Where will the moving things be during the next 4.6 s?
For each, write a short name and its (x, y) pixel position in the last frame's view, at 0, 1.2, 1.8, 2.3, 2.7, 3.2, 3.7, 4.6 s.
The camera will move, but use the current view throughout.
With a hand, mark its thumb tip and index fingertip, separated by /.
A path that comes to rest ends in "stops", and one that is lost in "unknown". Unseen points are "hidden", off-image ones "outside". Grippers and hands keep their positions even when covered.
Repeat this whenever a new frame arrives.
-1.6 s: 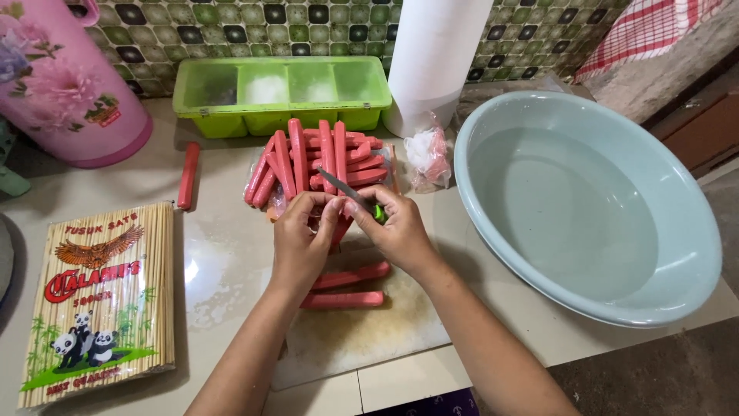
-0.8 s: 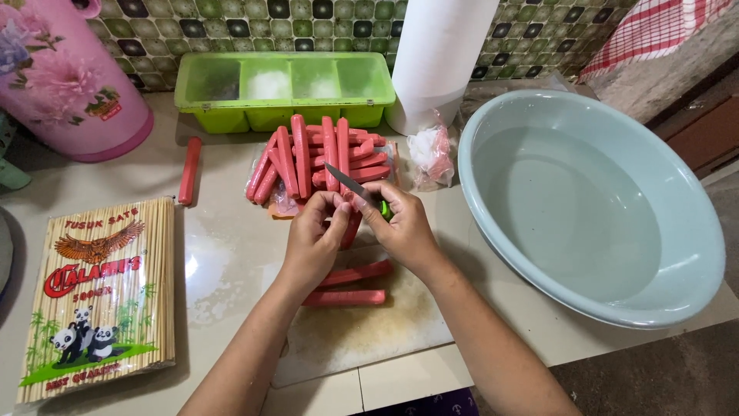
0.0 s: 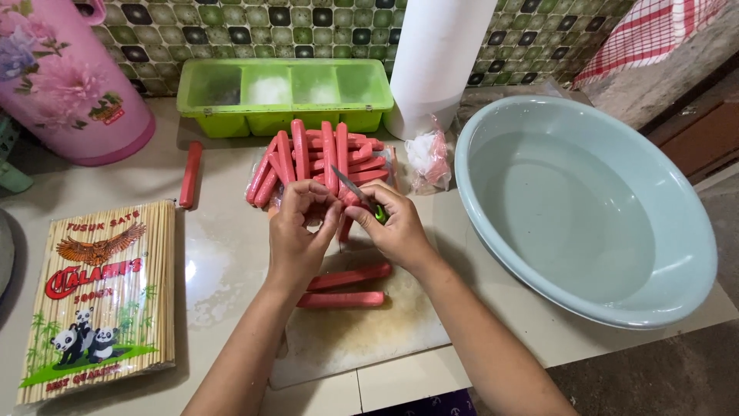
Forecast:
small knife with green handle: (360, 195) (395, 192) (363, 211) (351, 220) (348, 220) (347, 216) (343, 214) (346, 209)
pink-red sausage: (348, 215) (327, 192) (322, 200) (323, 200) (320, 198) (313, 195) stops
left hand: (336, 206)/(325, 193) (318, 196)/(300, 168) (312, 187)/(318, 177) (312, 190)/(316, 181) (306, 188)/(309, 180) (304, 183)/(307, 178) (301, 182)/(301, 178) (302, 183)/(312, 170)
right hand: (346, 207)/(348, 205) (355, 200)/(358, 185) (360, 209)/(342, 186) (353, 221)/(334, 193) (352, 219)/(333, 188) (351, 215)/(329, 195) (348, 216)/(330, 197) (350, 211)/(334, 197)

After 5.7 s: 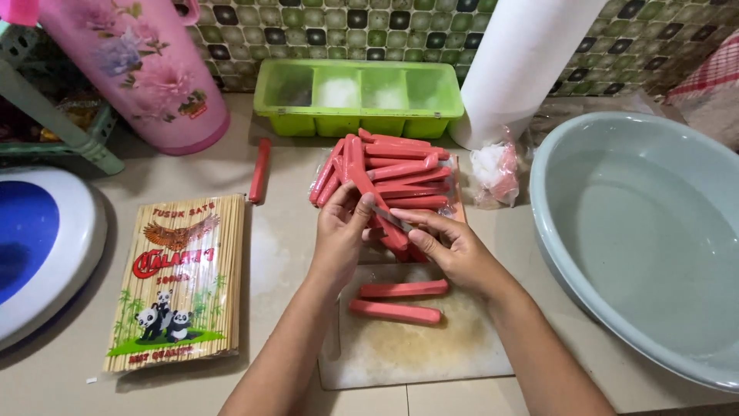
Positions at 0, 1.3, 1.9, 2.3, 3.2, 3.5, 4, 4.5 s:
small knife with green handle: (398, 223) (425, 233) (426, 209) (433, 229) (433, 206) (436, 228) (449, 203) (434, 227)
pink-red sausage: (376, 208) (393, 217) (401, 221) (399, 224) (401, 226) (405, 235) (400, 248) (405, 242)
clear plastic sausage casing: hidden hidden hidden hidden hidden hidden (398, 299) (422, 282)
left hand: (370, 191)/(372, 179) (391, 206)/(383, 177) (396, 210)/(386, 171) (390, 210)/(379, 173) (388, 211)/(385, 178) (400, 219)/(393, 181) (400, 218)/(402, 189) (399, 215)/(399, 184)
right hand: (411, 228)/(391, 206) (405, 237)/(408, 225) (413, 217)/(414, 226) (408, 226)/(406, 222) (414, 208)/(411, 218) (409, 221)/(412, 228) (435, 207)/(425, 221) (407, 228)/(408, 244)

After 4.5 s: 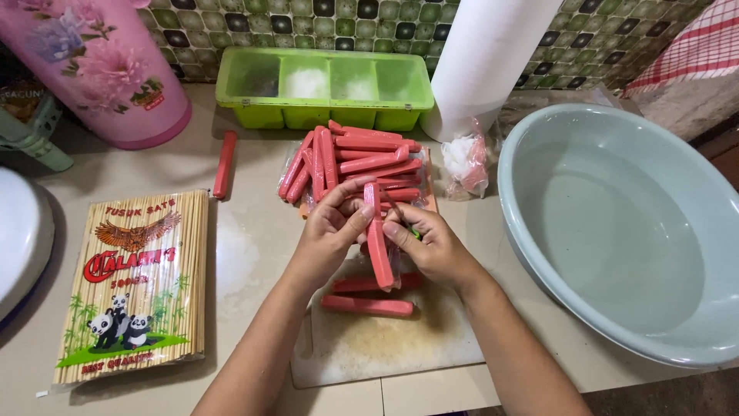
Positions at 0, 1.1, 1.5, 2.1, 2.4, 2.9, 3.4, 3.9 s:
small knife with green handle: (404, 220) (411, 220) (418, 205) (404, 222) (412, 214) (407, 214) (400, 208) (405, 217)
pink-red sausage: (376, 236) (379, 232) (360, 221) (376, 236) (385, 231) (378, 222) (370, 231) (368, 225)
clear plastic sausage casing: (394, 275) (401, 269) (377, 254) hidden hidden hidden hidden hidden
left hand: (370, 209)/(370, 177) (373, 214)/(372, 175) (353, 201)/(350, 164) (383, 242)/(375, 181) (361, 230)/(360, 184) (384, 222)/(388, 197) (384, 227)/(382, 205) (373, 220)/(381, 207)
right hand: (377, 221)/(379, 237) (383, 215)/(383, 231) (399, 194)/(388, 202) (384, 221)/(389, 233) (391, 213)/(387, 219) (389, 203)/(387, 214) (388, 214)/(389, 216) (384, 210)/(386, 213)

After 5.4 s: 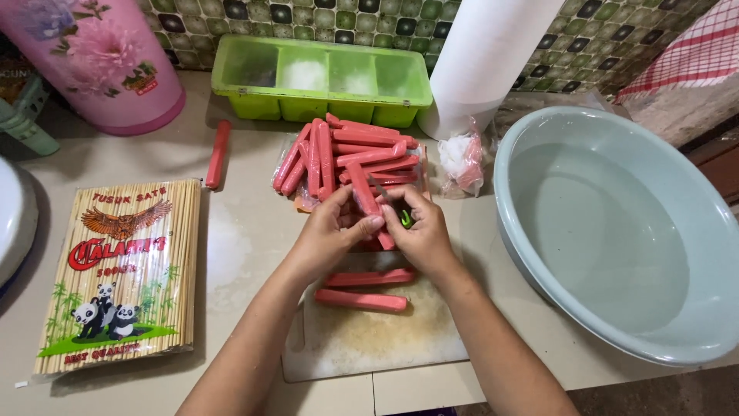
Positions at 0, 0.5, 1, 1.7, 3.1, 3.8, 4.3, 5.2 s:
small knife with green handle: (402, 211) (412, 204) (416, 209) (458, 166) (428, 174) (426, 176) (424, 174) (398, 209)
pink-red sausage: (369, 206) (367, 212) (373, 222) (361, 226) (370, 262) stops
pink-red sausage: hidden hidden hidden (356, 224) (356, 224) (354, 221) (352, 213) (373, 221)
clear plastic sausage casing: hidden (383, 207) (391, 209) (421, 175) hidden hidden hidden hidden
left hand: (385, 221)/(376, 186) (384, 224)/(380, 198) (382, 239)/(388, 205) (357, 236)/(379, 225) (337, 226)/(339, 189) (348, 206)/(336, 192) (349, 193)/(344, 187) (361, 204)/(370, 186)
right hand: (382, 205)/(381, 197) (394, 198)/(387, 191) (375, 220)/(391, 190) (432, 177)/(440, 183) (438, 192)/(441, 166) (429, 193)/(430, 170) (424, 188)/(429, 175) (407, 217)/(389, 193)

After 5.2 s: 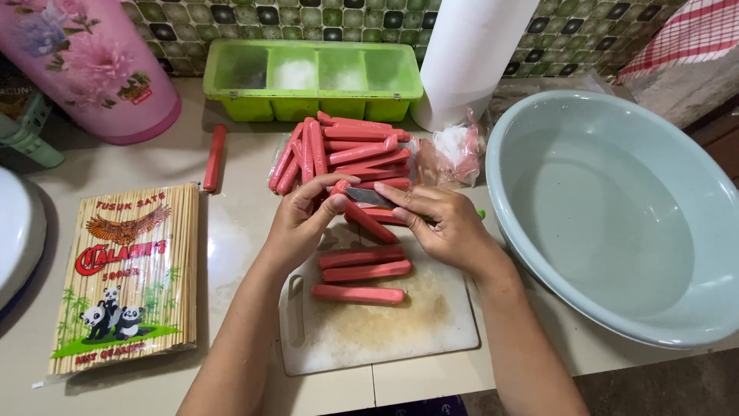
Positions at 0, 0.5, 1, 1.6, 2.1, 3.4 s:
pink-red sausage: (363, 215) (365, 216) (360, 215) (367, 223) (366, 221) (375, 204)
left hand: (350, 198)/(359, 180) (348, 200)/(358, 184) (345, 200)/(352, 186) (367, 217)/(370, 203) (363, 215)/(367, 206) (368, 213)/(372, 197)
right hand: (396, 210)/(377, 187) (393, 206)/(373, 183) (386, 209)/(369, 186) (381, 214)/(365, 190) (383, 208)/(364, 188) (395, 196)/(383, 188)

